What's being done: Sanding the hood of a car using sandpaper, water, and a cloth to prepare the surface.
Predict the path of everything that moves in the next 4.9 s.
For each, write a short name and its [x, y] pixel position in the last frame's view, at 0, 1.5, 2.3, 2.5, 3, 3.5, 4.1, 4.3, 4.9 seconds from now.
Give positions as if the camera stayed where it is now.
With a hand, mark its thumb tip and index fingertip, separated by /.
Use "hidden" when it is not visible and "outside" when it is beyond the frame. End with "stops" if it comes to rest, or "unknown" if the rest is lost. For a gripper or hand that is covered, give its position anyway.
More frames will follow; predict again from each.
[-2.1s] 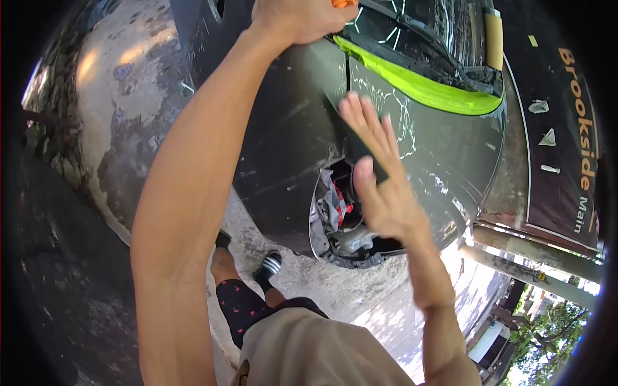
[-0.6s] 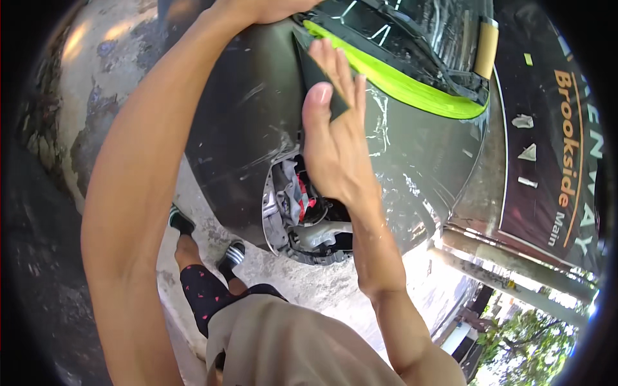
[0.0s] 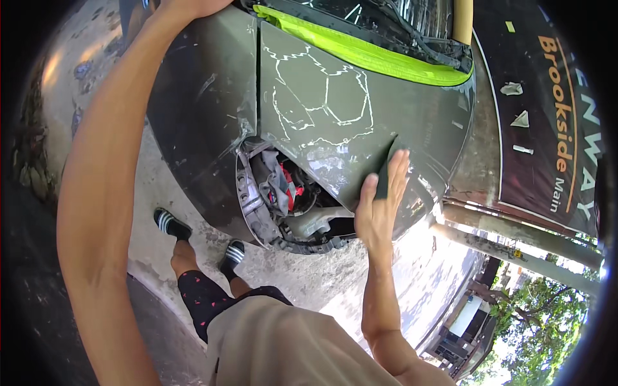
orange cloth: hidden [207, 75] [184, 93] [184, 99] [186, 91] [185, 95] [174, 108] [185, 92] [191, 99]
dark sandpaper sheet: [387, 172] [351, 166] [336, 106] [336, 129] [367, 80] [393, 89] [363, 131] [371, 98] [330, 82]
left hand: outside [236, 52]/[197, 56] [193, 85]/[171, 99] [198, 81]/[168, 99] [200, 85]/[171, 101] [196, 84]/[167, 99] [193, 86]/[166, 102] [198, 84]/[170, 100] [201, 86]/[174, 102]
right hand: [381, 156]/[403, 133] [352, 183]/[340, 142] [332, 132]/[344, 83] [338, 132]/[349, 85] [359, 115]/[366, 73] [384, 114]/[391, 75] [389, 150]/[376, 109] [389, 135]/[365, 86] [371, 112]/[334, 72]

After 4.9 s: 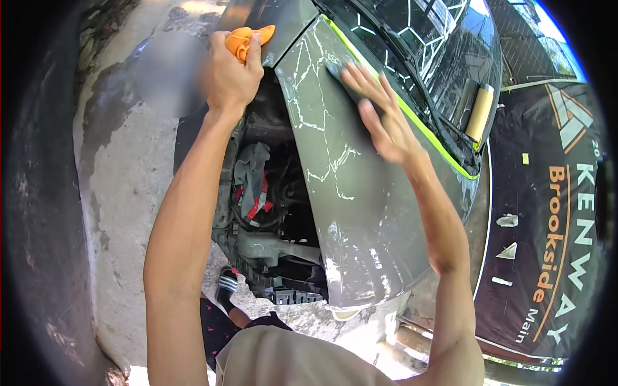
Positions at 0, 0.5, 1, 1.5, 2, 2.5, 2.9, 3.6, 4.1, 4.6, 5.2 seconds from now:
orange cloth: [244, 41] [246, 42] [241, 43] [246, 42] [247, 40] [237, 43] [237, 42] [235, 37] [250, 35] [239, 39] [260, 34]
dark sandpaper sheet: [344, 79] [312, 24] [294, 42] [323, 37] [333, 56] [331, 101] [351, 101] [389, 138] [313, 81] [329, 169] [328, 66]
right hand: [366, 113]/[350, 80] [295, 45]/[311, 30] [286, 47]/[316, 33] [305, 46]/[331, 36] [311, 79]/[336, 61] [332, 109]/[346, 85] [347, 126]/[357, 95] [384, 152]/[384, 114] [319, 146]/[333, 96] [327, 191]/[340, 143] [324, 119]/[339, 76]

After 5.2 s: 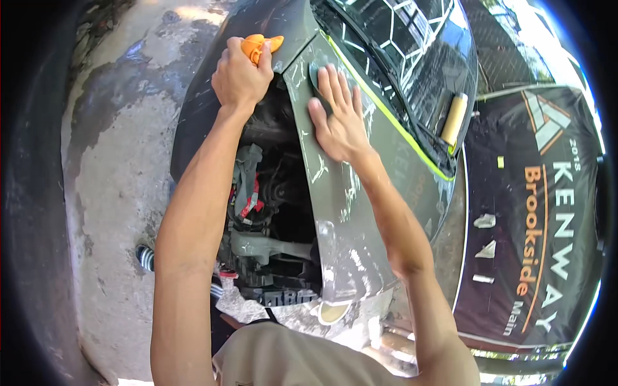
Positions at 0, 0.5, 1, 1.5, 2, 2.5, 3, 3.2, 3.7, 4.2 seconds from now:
orange cloth: [257, 46] [244, 51] [238, 52] [238, 53] [239, 51] [389, 102] [238, 69] stops
dark sandpaper sheet: [316, 76] [322, 146] [334, 155] [349, 143] [347, 119] [331, 92] [312, 62] [310, 62] [296, 33] [295, 72]
left hand: [265, 48]/[240, 49] [260, 48]/[235, 48] [254, 48]/[230, 51] [251, 50]/[226, 54] [257, 45]/[240, 42] [371, 100]/[378, 92] [250, 64]/[227, 61] stops
right hand: [311, 122]/[325, 85] [320, 162]/[336, 126] [331, 167]/[346, 136] [348, 163]/[362, 135] [338, 150]/[356, 125] [320, 139]/[336, 113] [315, 110]/[319, 72] [308, 88]/[322, 56] [272, 54]/[304, 34] [278, 83]/[313, 61]

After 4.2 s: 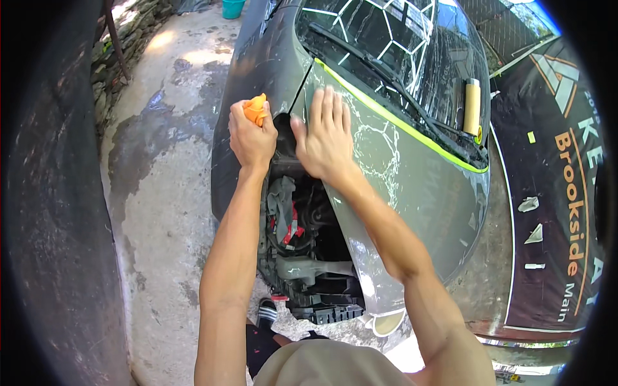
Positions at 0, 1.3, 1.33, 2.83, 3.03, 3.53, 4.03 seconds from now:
orange cloth: [255, 109] [249, 105] [245, 106] [267, 102] [262, 103] [258, 103] [255, 105]
dark sandpaper sheet: [310, 100] [362, 114] [353, 125] [318, 75] [311, 71] [320, 92] [330, 114]
right hand: [297, 113]/[324, 86] [352, 142]/[374, 118] [352, 149]/[373, 124] [316, 105]/[326, 75] [301, 97]/[321, 70] [296, 86]/[322, 64] [321, 120]/[342, 94]

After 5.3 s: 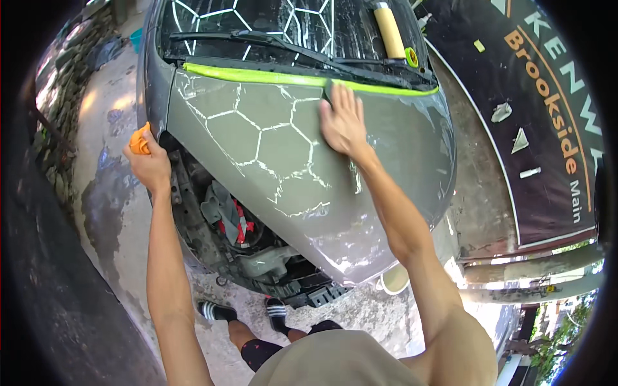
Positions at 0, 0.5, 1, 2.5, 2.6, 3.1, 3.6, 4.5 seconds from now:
orange cloth: [140, 141] [132, 142] [144, 134] [149, 138] [149, 130] [148, 135] [139, 139] [181, 282]
dark sandpaper sheet: [329, 91] [331, 160] [212, 128] [197, 120] [187, 80] [236, 126] [267, 150] hidden
left hand: [144, 128]/[134, 139] [138, 131]/[128, 142] [149, 125]/[137, 136] [152, 128]/[141, 136] [154, 120]/[143, 129] [151, 122]/[139, 132] [145, 128]/[135, 137] [186, 278]/[177, 274]
right hand: [313, 113]/[326, 91] [320, 160]/[330, 127] [245, 170]/[231, 134] [197, 133]/[199, 99] [188, 100]/[193, 70] [237, 140]/[237, 106] [267, 169]/[269, 136] [370, 302]/[371, 284]

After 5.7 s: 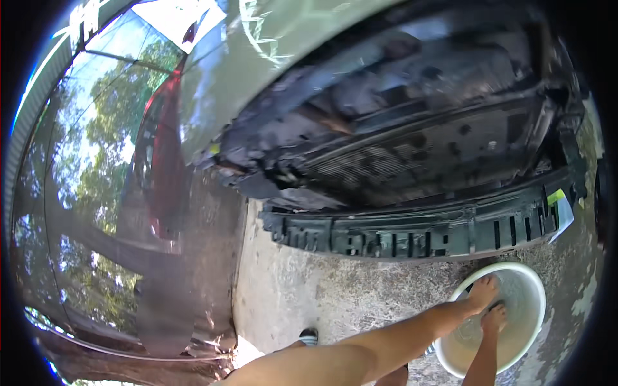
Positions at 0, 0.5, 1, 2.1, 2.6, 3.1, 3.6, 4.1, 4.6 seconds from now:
orange cloth: hidden [499, 339] [197, 39] [186, 53] [201, 62] [179, 118] outside [518, 246] [477, 346]
dark sandpaper sheet: [492, 307] hidden hidden hidden hidden hidden [481, 358] [473, 326] [489, 356]
left hand: [486, 293]/[484, 290] [500, 359]/[527, 352] [196, 47]/[197, 41] [186, 49]/[187, 52] [206, 65]/[200, 48] [180, 114]/[175, 103] outside [459, 303]/[463, 300] [493, 347]/[488, 348]
right hand: [487, 313]/[500, 304] [505, 365]/[513, 358] outside outside outside outside [471, 367]/[481, 357] [463, 326]/[475, 318] [496, 357]/[492, 347]

